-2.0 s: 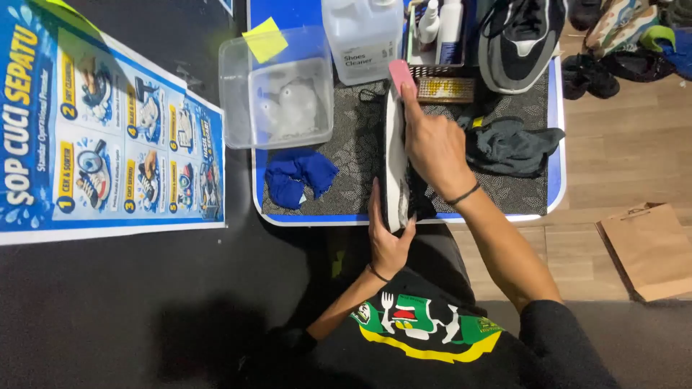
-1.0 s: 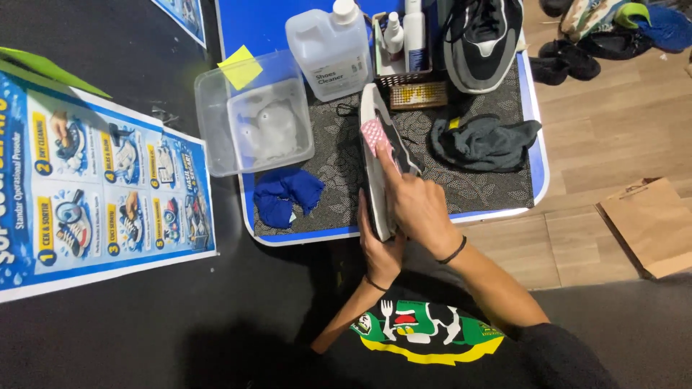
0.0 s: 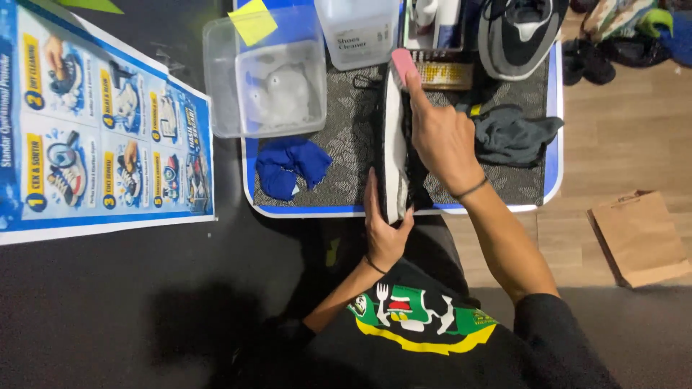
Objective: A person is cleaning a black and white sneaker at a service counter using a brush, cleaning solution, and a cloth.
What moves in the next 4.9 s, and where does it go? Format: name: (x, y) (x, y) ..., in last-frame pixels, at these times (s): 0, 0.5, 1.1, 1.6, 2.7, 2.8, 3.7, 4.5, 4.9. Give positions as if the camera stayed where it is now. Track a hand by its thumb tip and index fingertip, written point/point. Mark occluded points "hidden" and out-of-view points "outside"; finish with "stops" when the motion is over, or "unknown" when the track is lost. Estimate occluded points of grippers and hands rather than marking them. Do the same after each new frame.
pink scrubbing brush: (409, 76) (398, 126) (400, 79) (400, 85) (408, 117) (407, 157) (402, 209) (407, 144) (408, 214)
right hand: (418, 108)/(410, 71) (413, 171)/(396, 131) (411, 116)/(396, 80) (413, 117)/(404, 81) (418, 153)/(403, 118) (420, 192)/(403, 159) (422, 247)/(400, 215) (418, 182)/(404, 147) (427, 248)/(407, 218)

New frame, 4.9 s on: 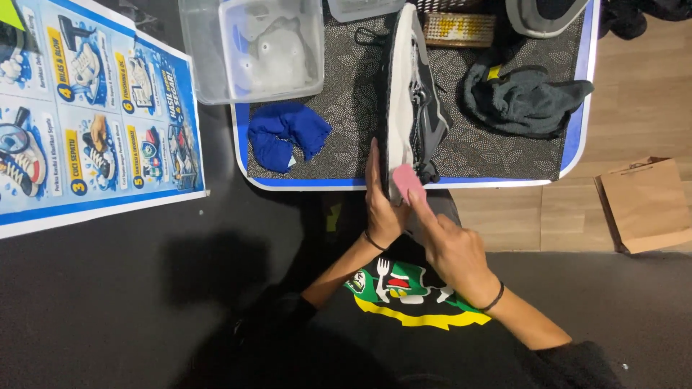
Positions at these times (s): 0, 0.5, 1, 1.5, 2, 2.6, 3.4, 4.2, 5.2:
black and grey sneaker with white sole: (411, 102) (413, 101) (410, 104) (411, 105) (411, 106) (409, 108) (409, 108) (406, 120) (405, 117)
pink scrubbing brush: (413, 191) (414, 167) (412, 157) (412, 206) (414, 119) (420, 105) (411, 102) (421, 45) (421, 23)
right hand: (432, 228)/(411, 197) (422, 203)/(407, 174) (422, 190)/(409, 161) (425, 229)/(408, 208) (426, 159)/(410, 122) (431, 143)/(413, 107) (419, 145)/(408, 101) (427, 91)/(418, 48) (428, 60)/(419, 17)

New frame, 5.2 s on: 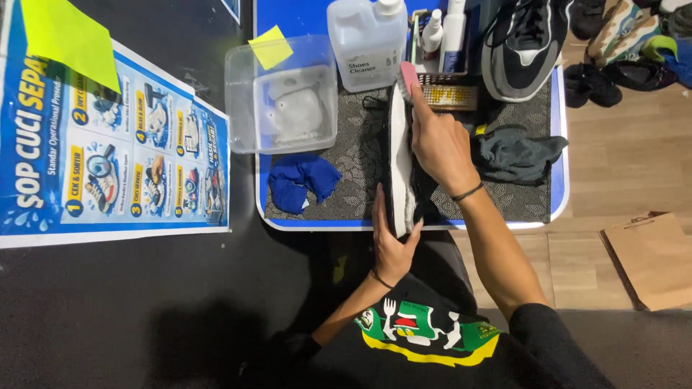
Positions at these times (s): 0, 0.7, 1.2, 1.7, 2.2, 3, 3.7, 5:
pink scrubbing brush: (413, 88) (410, 104) (396, 163) (404, 110) (404, 189) (412, 230) (404, 227) (462, 176)
right hand: (420, 114)/(412, 83) (420, 140)/(407, 104) (424, 208)/(400, 165) (422, 146)/(406, 111) (435, 224)/(410, 190) (435, 271)/(414, 241) (424, 263)/(406, 239) (518, 162)/(523, 147)

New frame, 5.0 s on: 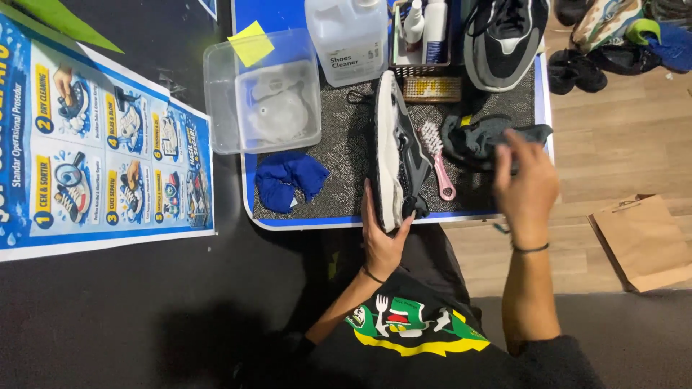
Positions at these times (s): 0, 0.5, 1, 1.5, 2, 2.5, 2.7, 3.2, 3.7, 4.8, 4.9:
dark grey cloth with yellow tag: (489, 143) (484, 143) (498, 139) (545, 153) (398, 90) (383, 82) (383, 85) (391, 120) (396, 98) (392, 121) (395, 133)
right hand: (501, 149)/(506, 133) (508, 147)/(512, 132) (548, 142)/(556, 137) (618, 143)/(611, 124) (389, 109)/(378, 90) (372, 115)/(370, 81) (396, 124)/(376, 95) (413, 143)/(397, 115) (403, 140)/(383, 116) (404, 157)/(387, 124) (404, 164)/(388, 134)

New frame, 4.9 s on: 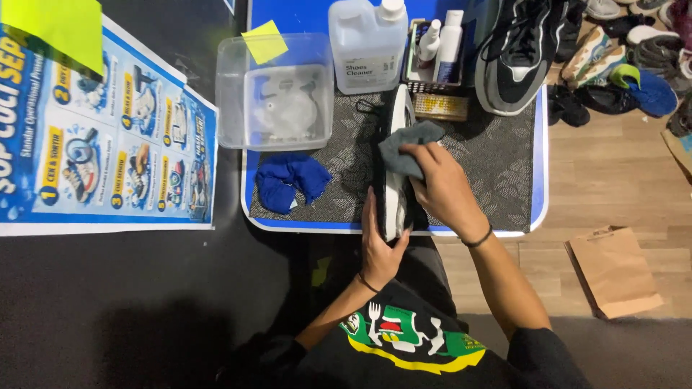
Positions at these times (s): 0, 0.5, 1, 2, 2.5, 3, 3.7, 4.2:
black and grey sneaker with white sole: (398, 168) (403, 163) (399, 157) (397, 160) (399, 162) (398, 158) (400, 154) (398, 151)
dark grey cloth with yellow tag: (409, 147) (406, 82) (410, 189) (426, 175) (410, 102) (405, 150) (400, 220) (394, 204)
right hand: (413, 178)/(401, 147) (409, 96)/(403, 73) (411, 230)/(395, 191) (431, 207)/(427, 187) (412, 126)/(406, 95) (422, 180)/(399, 158) (431, 258)/(400, 240) (396, 246)/(388, 225)

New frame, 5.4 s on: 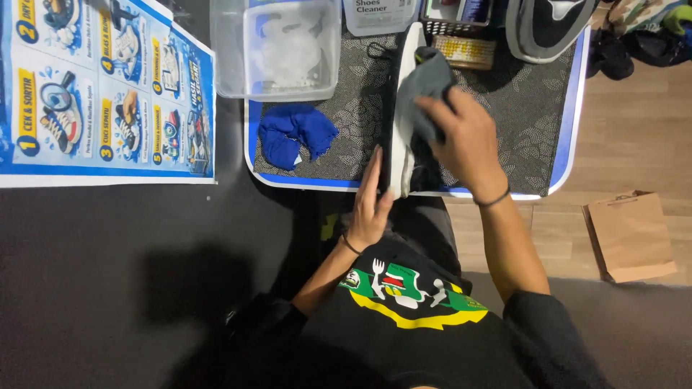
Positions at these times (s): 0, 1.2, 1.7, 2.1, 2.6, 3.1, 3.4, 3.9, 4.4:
black and grey sneaker with white sole: (409, 115) (410, 108) (380, 106) (395, 96) (423, 108) (421, 118) (410, 117) (419, 117) (410, 120)
pink scrubbing brush: (459, 129) (459, 129) (459, 129) (459, 129) (459, 129) (459, 129) (459, 129) (462, 131) (479, 142)
dark grey cloth with yellow tag: (424, 97) (408, 204) (416, 194) (406, 139) (430, 154) (577, 142) (537, 117) stops
left hand: (393, 189)/(380, 151) (381, 156)/(375, 129) (353, 164)/(357, 149) (383, 161)/(380, 133) (404, 162)/(389, 121) (385, 166)/(387, 134) (380, 164)/(377, 130) (399, 164)/(382, 124) (369, 163)/(366, 137)
right hand: (430, 126)/(418, 101) (410, 220)/(396, 201) (409, 222)/(405, 204) (419, 147)/(395, 118) (434, 182)/(418, 159) (573, 172)/(583, 138) (505, 157)/(527, 121) (459, 163)/(476, 138) (486, 158)/(477, 162)

